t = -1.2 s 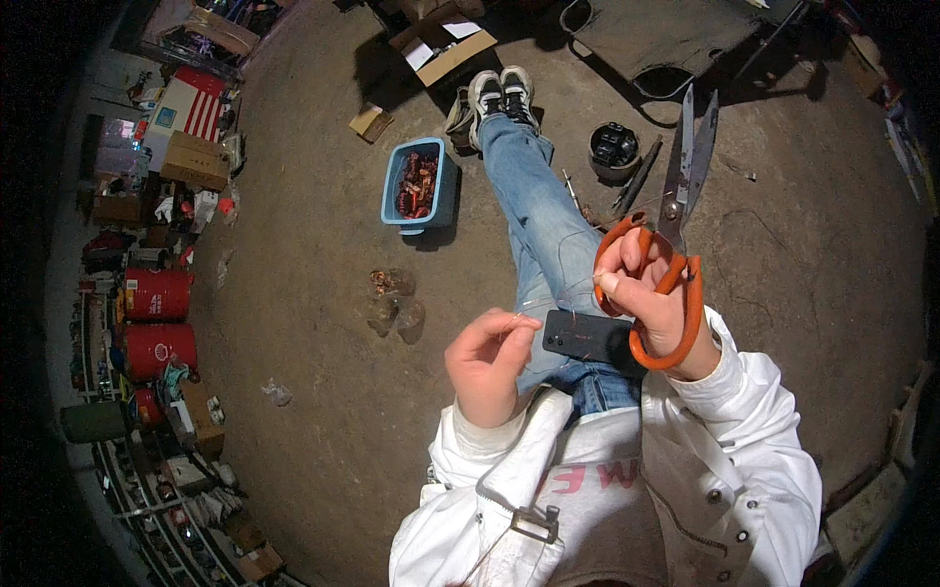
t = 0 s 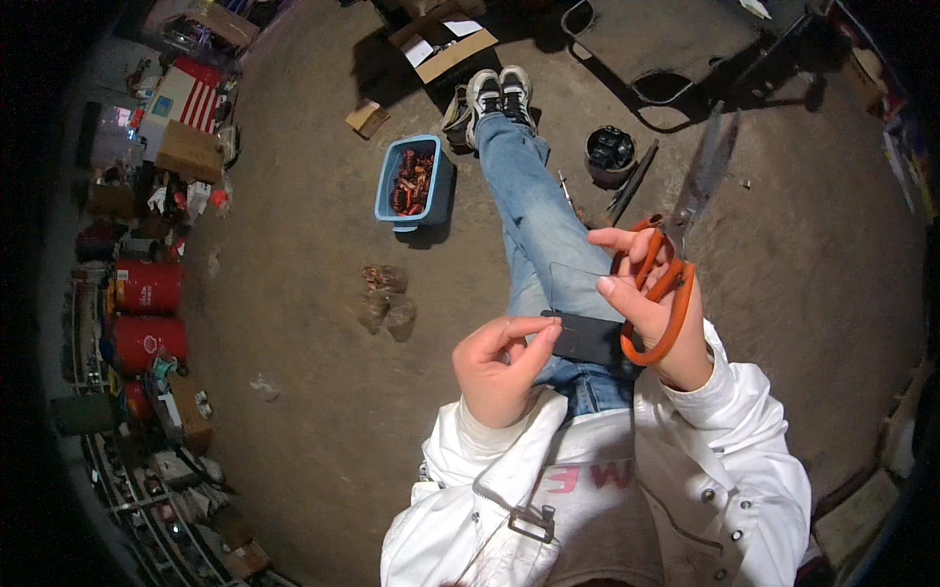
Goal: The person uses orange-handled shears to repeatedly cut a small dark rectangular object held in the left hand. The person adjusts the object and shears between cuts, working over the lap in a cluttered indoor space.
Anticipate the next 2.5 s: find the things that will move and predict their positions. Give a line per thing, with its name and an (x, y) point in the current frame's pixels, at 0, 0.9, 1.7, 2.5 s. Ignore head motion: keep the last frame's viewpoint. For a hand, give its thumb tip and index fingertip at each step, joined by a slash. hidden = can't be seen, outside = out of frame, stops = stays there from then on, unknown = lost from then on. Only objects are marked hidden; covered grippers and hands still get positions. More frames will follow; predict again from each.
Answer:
orange-handled shears: (673, 244) (664, 244) (731, 230) (746, 234)
thin copper wire: (560, 321) (611, 319) (570, 290) (539, 292)
left hand: (553, 333)/(551, 322) (595, 329)/(594, 319) (399, 306)/(457, 323) (372, 326)/(411, 318)
right hand: (605, 283)/(633, 272) (616, 289)/(640, 266) (691, 240)/(706, 232) (716, 232)/(730, 221)

